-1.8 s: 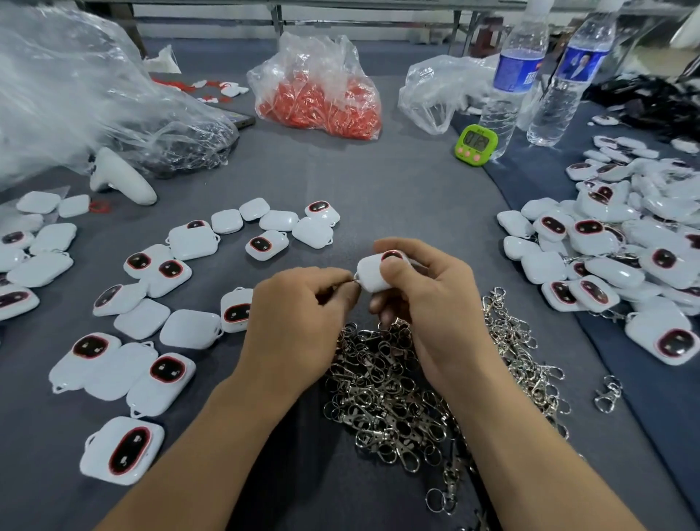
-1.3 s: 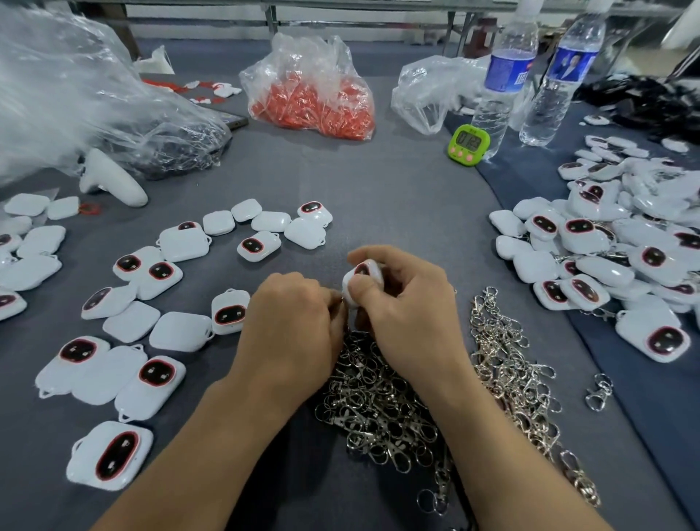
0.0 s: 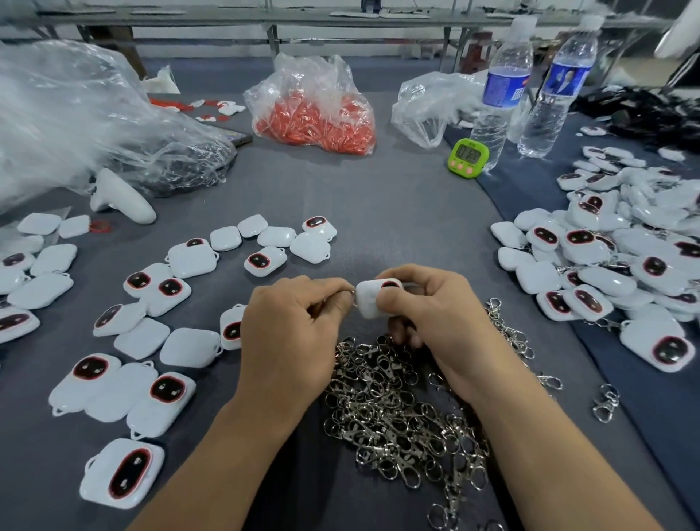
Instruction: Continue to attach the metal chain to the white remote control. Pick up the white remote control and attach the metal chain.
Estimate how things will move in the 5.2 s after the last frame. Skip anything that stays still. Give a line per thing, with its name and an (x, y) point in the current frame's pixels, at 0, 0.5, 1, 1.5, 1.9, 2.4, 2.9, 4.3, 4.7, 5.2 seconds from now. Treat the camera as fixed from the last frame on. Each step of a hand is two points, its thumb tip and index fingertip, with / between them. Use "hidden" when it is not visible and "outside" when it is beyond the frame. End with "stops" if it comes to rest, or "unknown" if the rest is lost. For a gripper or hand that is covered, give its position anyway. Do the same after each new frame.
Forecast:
white remote control: (233, 326) (263, 316) (292, 306) (382, 291) (398, 289) (386, 305) (395, 300) (389, 314) (392, 299) (383, 307)
metal chain clasp: hidden hidden hidden hidden hidden (345, 311) (342, 292) (316, 295) (345, 306) (341, 298)
left hand: (352, 292)/(357, 284) (267, 330)/(277, 312) (303, 317)/(301, 272) (346, 326)/(347, 258) (385, 351)/(383, 337) (335, 317)/(341, 292) (333, 300)/(331, 277) (318, 288)/(314, 274) (341, 303)/(347, 294) (335, 303)/(340, 295)
right hand: (381, 301)/(372, 290) (363, 310)/(356, 293) (361, 319)/(346, 305) (378, 285)/(371, 277) (406, 276)/(409, 253) (362, 319)/(366, 307) (350, 307)/(348, 298) (339, 320)/(354, 339) (347, 297)/(342, 295) (339, 309)/(336, 305)

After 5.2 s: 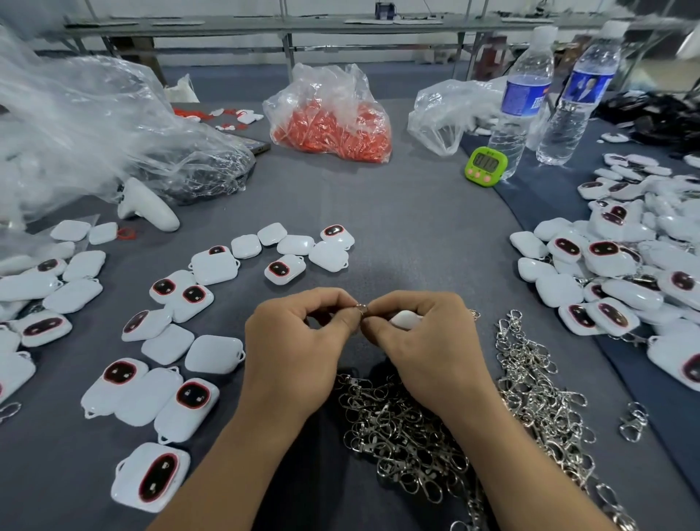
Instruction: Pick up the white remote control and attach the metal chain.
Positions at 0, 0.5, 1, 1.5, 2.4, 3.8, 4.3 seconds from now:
white remote control: (406, 320) (410, 321) (406, 325) (404, 312) (379, 316) (386, 301) (384, 302)
metal chain clasp: (362, 309) (369, 327) (371, 334) (365, 333) (356, 333) (363, 313) (358, 325)
left hand: (356, 313)/(361, 306) (364, 328)/(371, 324) (366, 341)/(375, 331) (340, 327)/(332, 326) (357, 341)/(365, 327) (368, 308)/(366, 295) (360, 310)/(363, 307)
right hand: (359, 319)/(357, 316) (375, 321)/(365, 310) (377, 326)/(364, 337) (391, 327)/(390, 297) (379, 308)/(386, 303) (390, 292)/(388, 291) (390, 292)/(389, 290)

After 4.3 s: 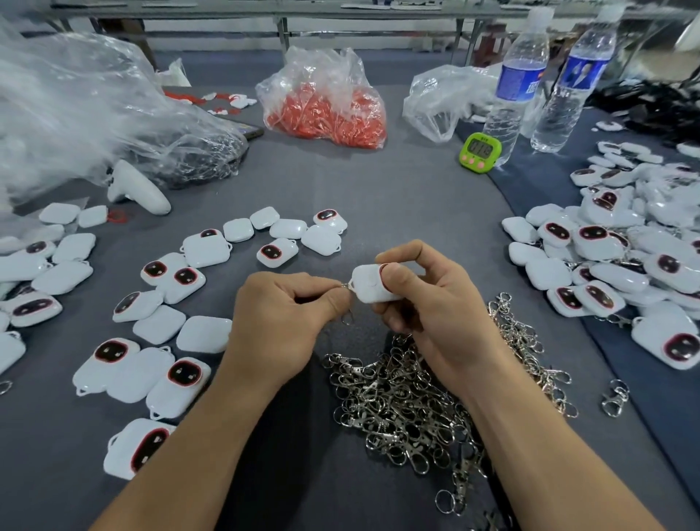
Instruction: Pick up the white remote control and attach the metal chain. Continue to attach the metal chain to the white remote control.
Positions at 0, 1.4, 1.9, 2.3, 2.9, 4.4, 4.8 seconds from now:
white remote control: (375, 282) (368, 287) (367, 293) (374, 283) (600, 193) hidden hidden
white remote control: (277, 253) (277, 253) (277, 253) (277, 253) (277, 253) (410, 280) (397, 283)
left hand: (351, 290)/(354, 286) (352, 297)/(356, 302) (349, 314)/(335, 330) (352, 288)/(357, 280) (320, 292)/(322, 293) (356, 350)/(366, 338) (351, 331)/(357, 328)
right hand: (381, 273)/(379, 270) (376, 271)/(372, 268) (358, 288)/(360, 278) (381, 276)/(374, 272) (471, 241)/(481, 207) (400, 280)/(389, 271) (375, 298)/(372, 293)

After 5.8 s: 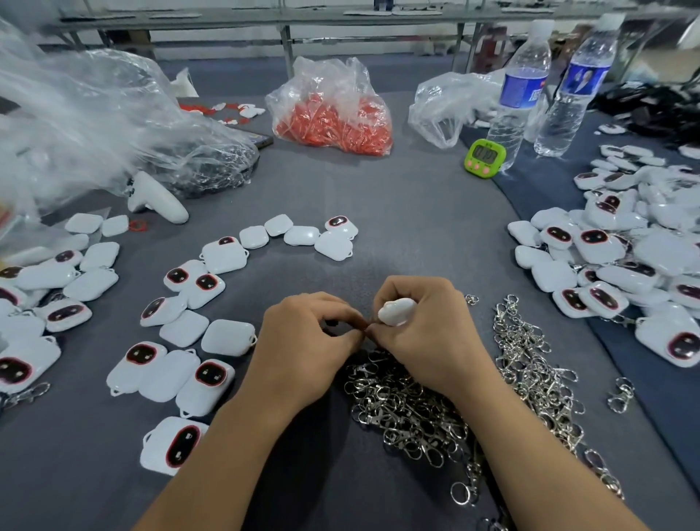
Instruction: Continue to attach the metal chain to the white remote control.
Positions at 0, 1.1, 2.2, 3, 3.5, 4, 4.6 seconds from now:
white remote control: (397, 312) (423, 291) (403, 300) (405, 301) (405, 299) (412, 288) (391, 293)
metal chain clasp: (365, 328) (371, 313) (369, 313) (369, 321) (369, 318) stops
left hand: (360, 337)/(370, 326) (380, 326)/(383, 311) (369, 305)/(369, 309) (366, 315)/(371, 306) (365, 317)/(372, 309) (322, 298)/(323, 304) (366, 324)/(367, 324)
right hand: (370, 331)/(383, 325) (375, 320)/(397, 307) (373, 305)/(369, 308) (376, 307)/(373, 310) (376, 307)/(369, 311) (387, 298)/(390, 263) (376, 293)/(392, 278)

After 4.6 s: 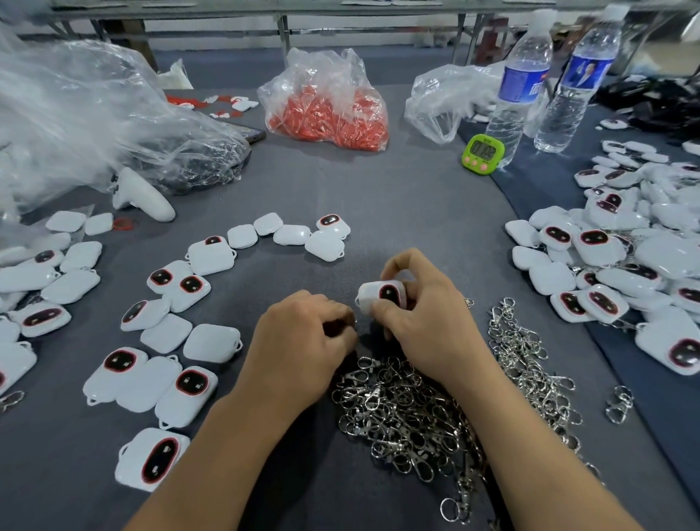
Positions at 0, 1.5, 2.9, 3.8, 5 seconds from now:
white remote control: (382, 297) (380, 301) (378, 299) (387, 296) (561, 216)
left hand: (356, 329)/(358, 328) (364, 321)/(358, 324) (356, 321)/(345, 340) (347, 339)/(344, 349) (359, 297)/(354, 281)
right hand: (366, 296)/(383, 282) (377, 298)/(369, 286) (375, 296)/(367, 283) (380, 296)/(373, 282) (520, 231)/(484, 204)

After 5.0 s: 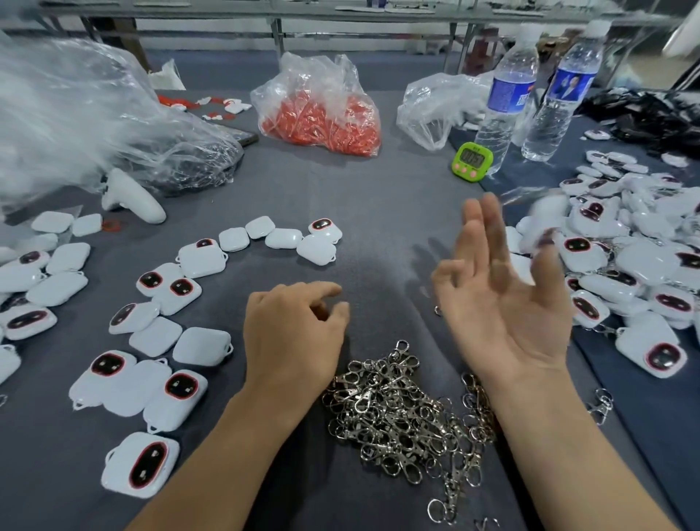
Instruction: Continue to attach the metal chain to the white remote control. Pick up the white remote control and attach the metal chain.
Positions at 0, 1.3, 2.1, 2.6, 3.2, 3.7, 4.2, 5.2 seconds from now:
white remote control: (201, 346) (322, 330) (382, 293) (372, 296) (378, 293) (376, 297) (391, 290) (388, 303)
metal chain clasp: hidden hidden hidden (335, 317) (342, 307) (341, 308) (351, 312) (343, 327)
left hand: (349, 301)/(345, 285) (309, 313)/(334, 292) (368, 385)/(375, 369) (330, 307)/(335, 307) (330, 307)/(345, 296) (326, 308)/(341, 300) (344, 307)/(351, 300) (342, 320)/(352, 302)
right hand: (505, 239)/(472, 211) (346, 330)/(339, 305) (371, 300)/(380, 299) (355, 315)/(356, 315) (349, 318)/(348, 318) (348, 317)/(341, 317) (357, 309)/(355, 312) (347, 325)/(345, 322)

